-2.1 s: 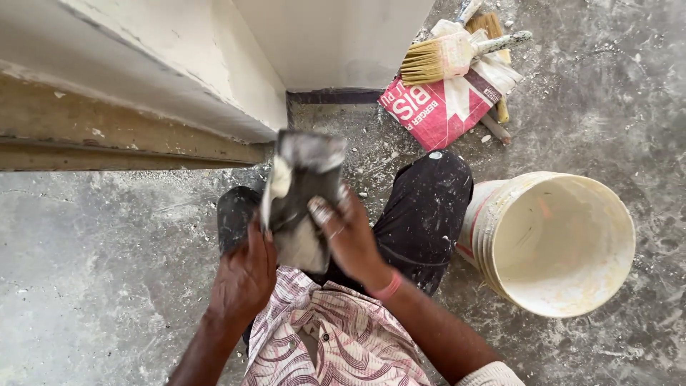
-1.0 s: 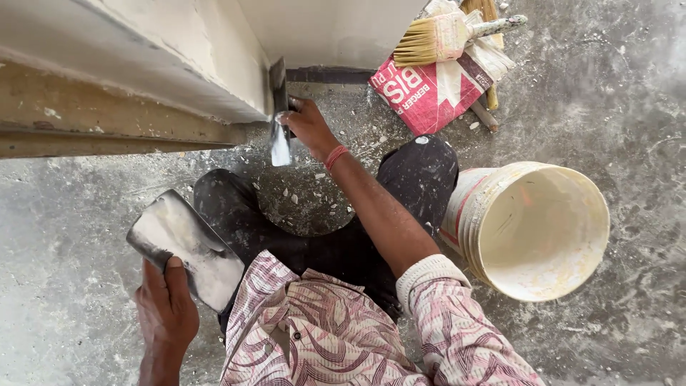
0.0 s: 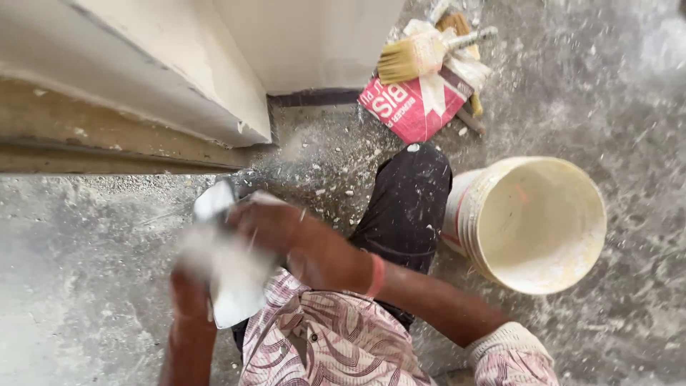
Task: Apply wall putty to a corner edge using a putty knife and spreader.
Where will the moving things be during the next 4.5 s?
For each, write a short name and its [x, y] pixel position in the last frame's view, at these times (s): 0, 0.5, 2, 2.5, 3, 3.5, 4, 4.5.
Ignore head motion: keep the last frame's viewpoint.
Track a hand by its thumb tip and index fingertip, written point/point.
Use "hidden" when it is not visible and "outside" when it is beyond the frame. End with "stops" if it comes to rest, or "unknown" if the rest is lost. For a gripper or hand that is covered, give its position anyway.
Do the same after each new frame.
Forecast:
steel putty blade: [230, 244] [305, 145] [206, 58] [246, 274] [284, 176] [288, 149] [276, 143] [258, 126]
steel putty blade with putty dab: [234, 281] [192, 264] [210, 267] [197, 219] [194, 269] [184, 283] [176, 292] [179, 287]
left hand: [188, 244]/[199, 241] [162, 256]/[182, 250] [174, 261]/[196, 249] [166, 257]/[189, 246] [164, 266]/[184, 256] [152, 280]/[174, 268] [144, 292]/[167, 280] [146, 286]/[168, 272]
right hand: [270, 238]/[242, 216] [308, 148]/[300, 133] [200, 49]/[200, 9] [277, 276]/[241, 273] [304, 188]/[282, 163] [295, 156]/[293, 157] [273, 151]/[271, 159] [266, 132]/[262, 131]

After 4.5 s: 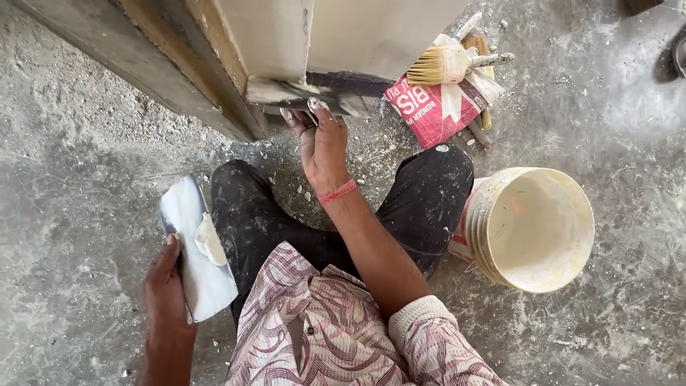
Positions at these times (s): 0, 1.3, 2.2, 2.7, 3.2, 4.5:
steel putty blade: [309, 98] [353, 107] [365, 70] [358, 56] [405, 39] [397, 46]
steel putty blade with putty dab: [198, 249] [224, 226] [233, 227] stops
left hand: [168, 240]/[188, 233] [198, 213]/[217, 209] [208, 213]/[225, 207] [207, 210]/[225, 209] [205, 211]/[221, 206] [213, 209]/[227, 207]
right hand: [315, 105]/[310, 104] [358, 132]/[364, 112] [352, 99]/[360, 74] [356, 96]/[347, 102] [382, 63]/[382, 39] [367, 85]/[370, 51]

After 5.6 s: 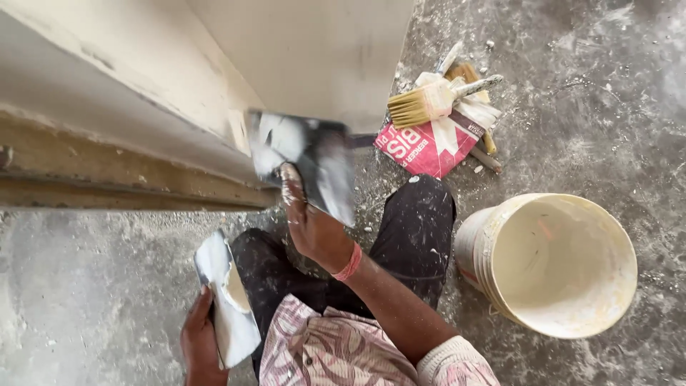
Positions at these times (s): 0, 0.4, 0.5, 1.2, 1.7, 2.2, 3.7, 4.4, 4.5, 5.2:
steel putty blade: [304, 161] [283, 156] [300, 153] [286, 153] [339, 172] [439, 175] [315, 254] [284, 157] [279, 155] [210, 107]
steel putty blade with putty dab: [227, 298] [229, 296] [230, 298] [231, 295] [234, 298] [278, 280] [269, 280] [217, 297] [219, 300] [229, 298]
left hand: [204, 289]/[223, 280] [206, 287]/[225, 280] [205, 288]/[224, 280] [207, 285]/[228, 279] [209, 288]/[225, 280] [254, 262]/[268, 256] [245, 274]/[253, 273] [186, 291]/[200, 282] [188, 294]/[204, 285] [199, 292]/[211, 282]
right hand: [285, 196]/[286, 179] [286, 203]/[287, 181] [289, 197]/[289, 174] [284, 191]/[283, 175] [330, 199]/[330, 175] [447, 196]/[444, 175] [331, 254]/[327, 231] [294, 169]/[294, 154] [287, 167]/[285, 148] [211, 142]/[222, 108]

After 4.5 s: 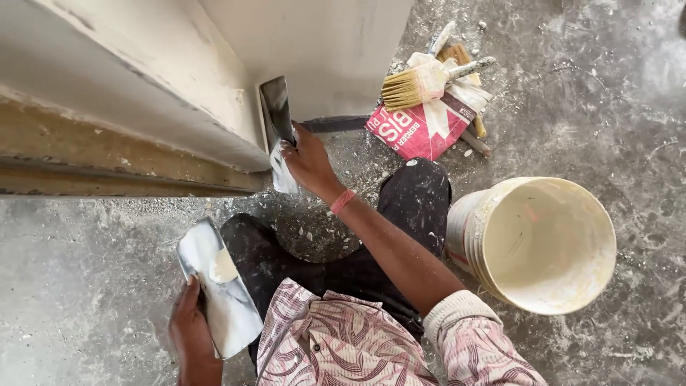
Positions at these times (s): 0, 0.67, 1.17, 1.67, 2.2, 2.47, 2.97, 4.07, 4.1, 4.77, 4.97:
steel putty blade: [279, 134] [212, 76] [246, 266] [361, 228] [309, 175] [280, 139] [202, 85] [310, 253] [304, 252] [283, 112] [274, 113]
steel putty blade with putty dab: [219, 286] [229, 285] [252, 321] [239, 241] [252, 279] [235, 276] [235, 279] [243, 217] [245, 219] [225, 272] [222, 275]
left hand: [186, 281]/[201, 272] [197, 279]/[208, 268] [203, 270]/[221, 261] [212, 245]/[218, 233] [238, 278]/[240, 270] [214, 279]/[223, 273] [212, 278]/[223, 276] [236, 233]/[229, 221] [241, 236]/[229, 222] [203, 269]/[214, 260] [200, 271]/[211, 267]
right hand: [287, 147]/[284, 126] [214, 116]/[225, 78] [289, 268]/[276, 240] [363, 251]/[353, 232] [317, 195]/[308, 177] [292, 150]/[291, 129] [206, 102]/[209, 49] [323, 263]/[316, 249] [317, 264]/[309, 247] [289, 122]/[281, 112] [283, 127]/[271, 102]

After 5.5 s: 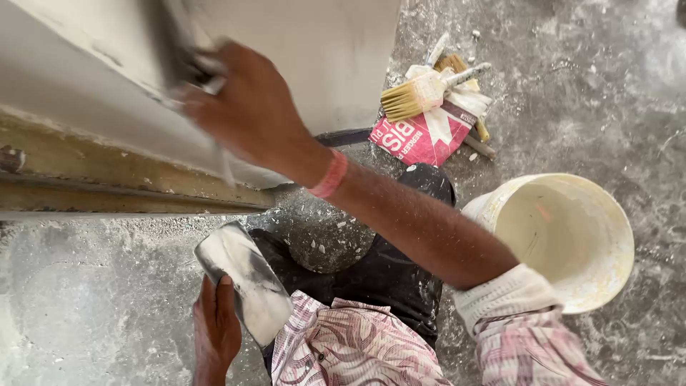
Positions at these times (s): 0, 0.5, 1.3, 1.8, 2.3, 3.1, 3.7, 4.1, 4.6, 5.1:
steel putty blade: [193, 75] [299, 154] [282, 285] [270, 291] [273, 287] [299, 264] [327, 266] [329, 205] [326, 261] [346, 258]
steel putty blade with putty dab: [243, 282] [252, 290] [239, 295] [226, 304] [232, 299] [256, 275] [255, 233] [278, 258] [262, 253] [204, 250]
left hand: [221, 277]/[232, 272] [218, 282]/[230, 271] [217, 290]/[236, 277] [202, 310]/[212, 297] [205, 297]/[220, 286] [229, 273]/[244, 263] [251, 248]/[250, 236] [266, 274]/[261, 264] [236, 253]/[253, 250] [190, 268]/[192, 254]
right hand: [181, 101]/[195, 79] [309, 183]/[300, 156] [278, 207]/[263, 195] [218, 80]/[199, 44] [300, 175]/[291, 161] [321, 249]/[309, 244] [343, 268]/[336, 259] [343, 229]/[336, 217] [332, 277]/[336, 260] [355, 264]/[350, 243]

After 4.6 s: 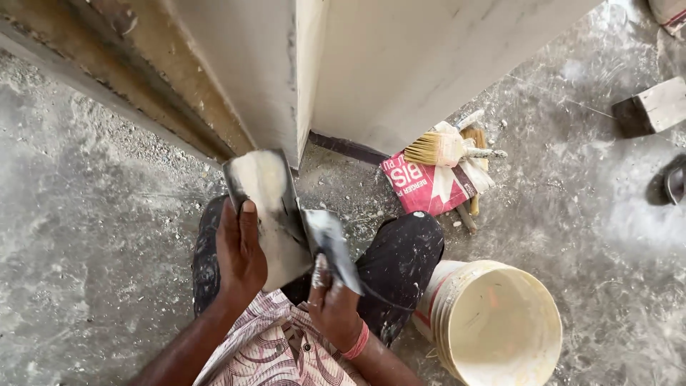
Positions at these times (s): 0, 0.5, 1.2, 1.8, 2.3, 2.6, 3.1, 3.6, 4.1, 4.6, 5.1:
steel putty blade: [332, 250] [337, 256] [335, 225] [321, 155] [313, 148] [316, 130] [315, 87] [290, 64] [323, 224] [320, 159] [314, 137]
steel putty blade with putty dab: [268, 218] [221, 189] [259, 227] [217, 236] [214, 238] [219, 234] [221, 234] [229, 229] [211, 229] [192, 256] [195, 254]
left hand: [246, 206]/[258, 211] [203, 200]/[204, 189] [249, 228]/[241, 216] [203, 237]/[204, 238] [199, 239]/[200, 238] [204, 235]/[205, 234] [205, 234]/[208, 231] [204, 228]/[208, 222] [195, 213]/[214, 212] [169, 240]/[180, 234] [171, 239]/[182, 233]
right hand: [329, 268]/[345, 253] [343, 266]/[345, 244] [348, 231]/[348, 214] [326, 160]/[330, 144] [312, 153]/[317, 134] [313, 139]/[322, 116] [311, 84]/[328, 58] [322, 33]/[321, 16] [323, 242]/[314, 216] [323, 163]/[325, 144] [315, 140]/[317, 128]

